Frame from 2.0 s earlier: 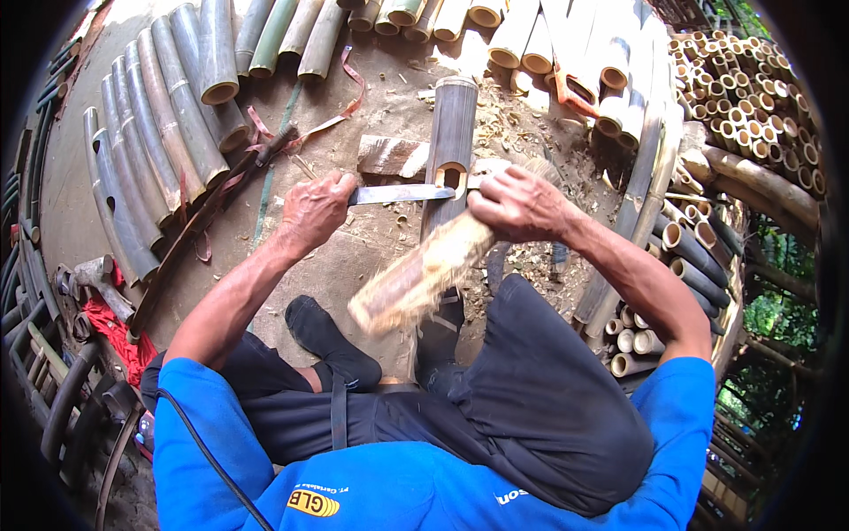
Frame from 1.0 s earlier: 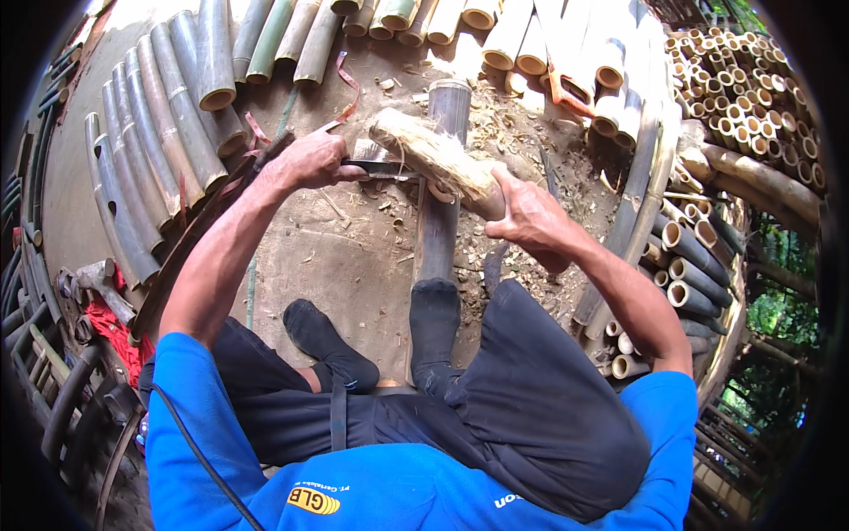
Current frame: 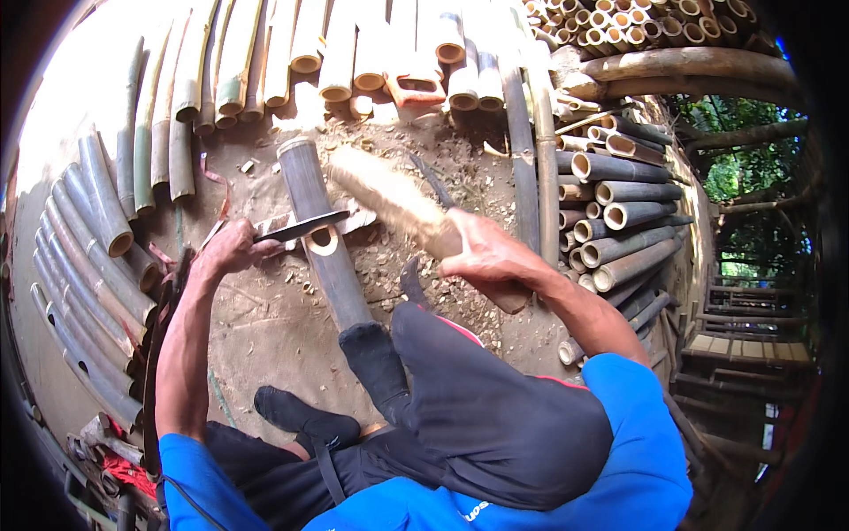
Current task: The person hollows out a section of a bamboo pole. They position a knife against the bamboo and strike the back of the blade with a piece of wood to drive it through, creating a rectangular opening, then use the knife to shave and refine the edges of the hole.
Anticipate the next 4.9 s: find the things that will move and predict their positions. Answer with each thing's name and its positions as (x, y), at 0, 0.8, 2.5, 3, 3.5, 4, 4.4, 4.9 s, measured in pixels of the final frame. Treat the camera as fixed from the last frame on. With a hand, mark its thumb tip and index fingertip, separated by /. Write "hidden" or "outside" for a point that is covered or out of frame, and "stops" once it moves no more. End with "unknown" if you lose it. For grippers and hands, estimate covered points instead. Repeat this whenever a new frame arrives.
straight knife with dark wrapped handle: (281, 234) (290, 273) (268, 263) (283, 236) (279, 239) (283, 241) (277, 274) (283, 262)
frayed wooden club: (418, 219) (351, 218) (361, 212) (425, 191) (421, 199) (419, 234) (375, 255) (388, 230)
left hand: (279, 248)/(251, 254) (271, 282)/(264, 279) (270, 262)/(266, 263) (285, 245)/(265, 253) (284, 245)/(264, 253) (284, 250)/(270, 260) (273, 278)/(273, 248) (270, 267)/(274, 245)
right hand: (445, 272)/(447, 227) (413, 255)/(407, 209) (412, 197)/(396, 171) (446, 246)/(447, 200) (453, 254)/(452, 205) (461, 270)/(453, 228) (442, 256)/(427, 222) (434, 226)/(427, 201)

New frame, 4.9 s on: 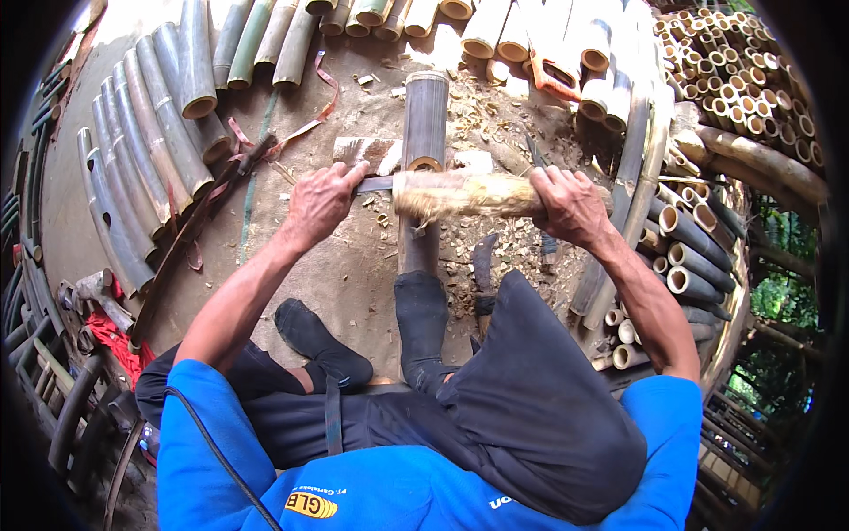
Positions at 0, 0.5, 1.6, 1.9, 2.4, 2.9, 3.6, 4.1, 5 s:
straight knife with dark wrapped handle: (373, 185) (272, 210) (269, 216) stops
frayed wooden club: (494, 195) (584, 225) stops
curved carving knife with wrapped wooden handle: (484, 285) (484, 285) (501, 216) (517, 230) (460, 203) (480, 134) (426, 255) (381, 230) (438, 279)
left hand: (354, 185)/(366, 165) (278, 238)/(256, 213) (498, 267)/(465, 217) (473, 289)/(480, 271) (487, 234)/(512, 217) (482, 154)/(449, 90) (416, 265)/(429, 190) (333, 220)/(336, 205) (446, 298)/(422, 277)
right hand: (532, 210)/(537, 184) (568, 255)/(592, 246) (500, 196)/(507, 181) (511, 204)/(511, 189) (479, 219)/(477, 207) (455, 153)/(452, 139) (421, 217)/(408, 215) (411, 202)/(388, 208) (438, 213)/(430, 231)

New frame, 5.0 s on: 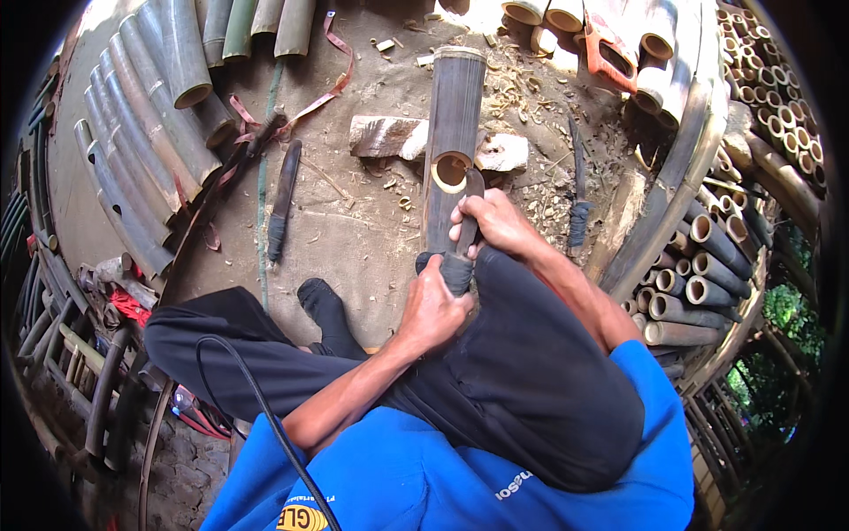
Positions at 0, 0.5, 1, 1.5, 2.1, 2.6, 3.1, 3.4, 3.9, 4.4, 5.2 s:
curved carving knife with wrapped wooden handle: (458, 265) (382, 219) (402, 197) (448, 168) (388, 240) (400, 251) (421, 222) (521, 224) (512, 109) (526, 114) (503, 228)
left hand: (462, 295)/(441, 268) (351, 244)/(346, 230) (355, 217)/(346, 192) (400, 192)/(398, 190) (353, 264)/(352, 246) (414, 283)/(395, 266) (397, 265)/(377, 248) (525, 256)/(573, 225) (510, 146)/(486, 77) (510, 140)/(482, 70) (497, 230)/(532, 183)
right hand: (461, 207)/(452, 224) (434, 187)/(416, 189) (444, 176)/(435, 173) (452, 167)/(443, 165) (431, 204)/(409, 212) (418, 202)/(410, 218) (432, 200)/(413, 198) (516, 211)/(515, 199) (485, 125)/(487, 117) (487, 129)/(490, 109) (489, 210)/(477, 175)

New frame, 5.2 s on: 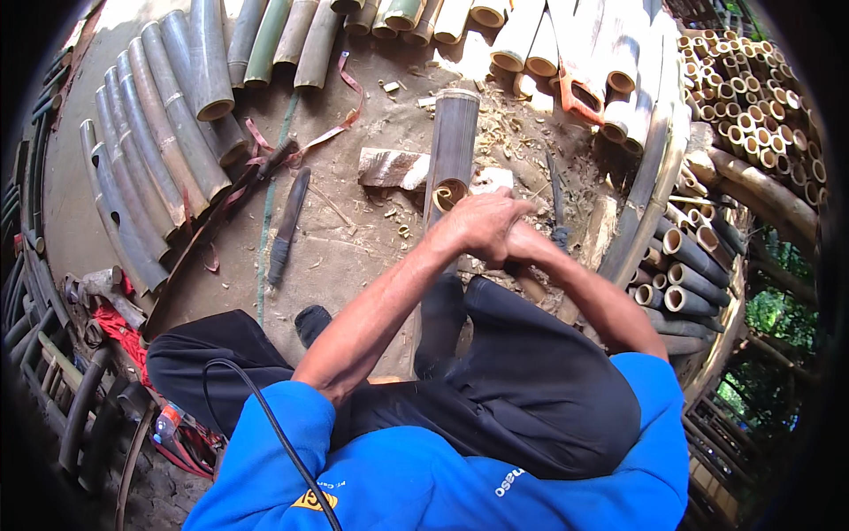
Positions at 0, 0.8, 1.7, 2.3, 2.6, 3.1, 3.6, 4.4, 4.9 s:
curved carving knife with wrapped wooden handle: (501, 252) (418, 280) (431, 265) (447, 271) (479, 286) (428, 289) (383, 224) (455, 204) (448, 271)
left hand: (498, 251)/(528, 209) (395, 313)/(398, 267) (407, 288)/(398, 277) (442, 301)/(422, 285) (469, 323)/(452, 290) (433, 318)/(417, 293) (361, 235)/(359, 225) (421, 198)/(421, 200) (452, 299)/(439, 292)
right hand: (488, 238)/(476, 207) (453, 234)/(432, 246) (444, 231)/(430, 246) (453, 228)/(448, 250) (515, 243)/(495, 260) (445, 248)/(437, 257) (427, 201)/(412, 204) (456, 192)/(443, 189) (450, 230)/(446, 246)

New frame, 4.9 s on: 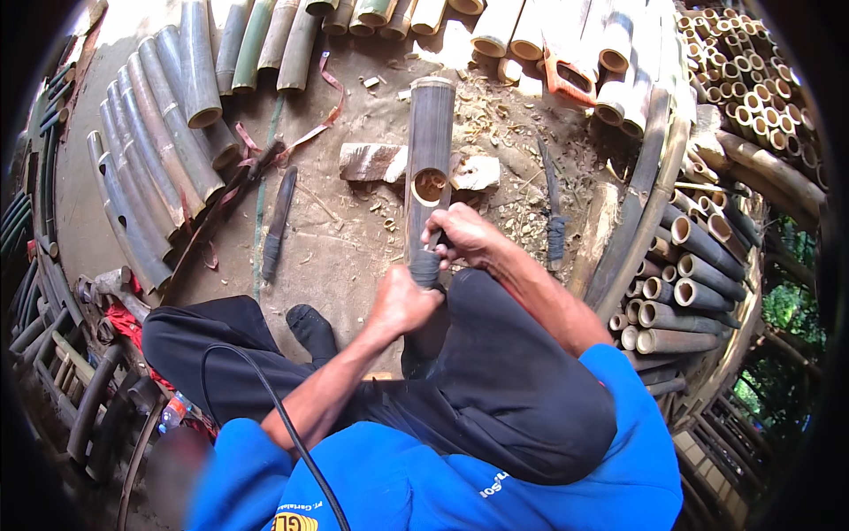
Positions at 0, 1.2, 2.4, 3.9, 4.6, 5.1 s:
curved carving knife with wrapped wooden handle: (427, 263) (500, 240) (487, 140) (507, 241) (366, 228) (372, 256)
left hand: (431, 291)/(419, 284) (496, 263)/(544, 218) (489, 157)/(451, 92) (498, 239)/(514, 178) (332, 231)/(332, 222) (365, 288)/(353, 275)
right hand: (427, 221)/(424, 237) (476, 228)/(485, 213) (464, 154)/(465, 139) (476, 244)/(462, 208) (402, 210)/(378, 213) (399, 217)/(391, 233)

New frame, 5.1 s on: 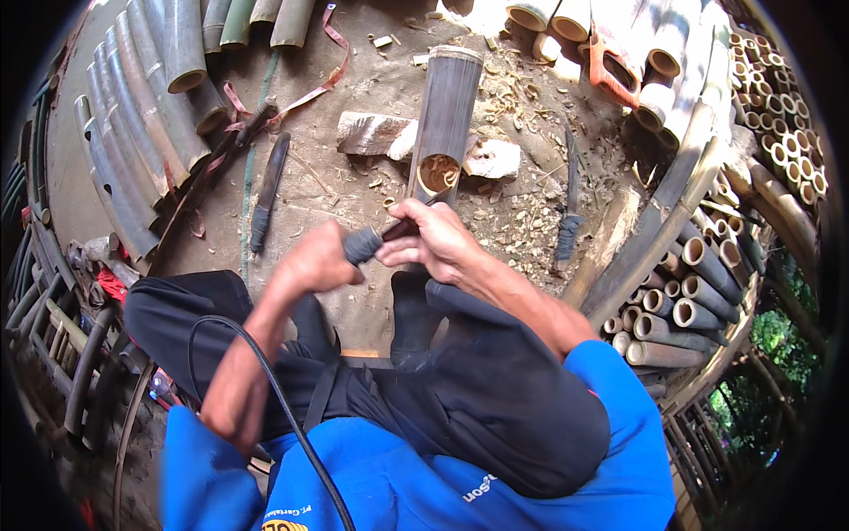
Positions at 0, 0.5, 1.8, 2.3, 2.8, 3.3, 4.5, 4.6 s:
curved carving knife with wrapped wooden handle: (365, 243) (373, 211) (366, 194) (399, 221) (497, 186) (499, 187) (481, 237) (498, 209)
left hand: (356, 276)/(343, 260) (326, 216)/(326, 213) (339, 199)/(338, 192) (374, 247)/(367, 235) (512, 219)/(565, 178) (519, 209)/(562, 175) (473, 246)/(525, 204) (515, 232)/(541, 161)
right hand: (398, 203)/(388, 219) (406, 200)/(378, 202) (401, 172)/(380, 174) (414, 201)/(386, 197) (509, 187)/(516, 168) (514, 177)/(528, 158) (464, 238)/(459, 212) (492, 229)/(481, 201)

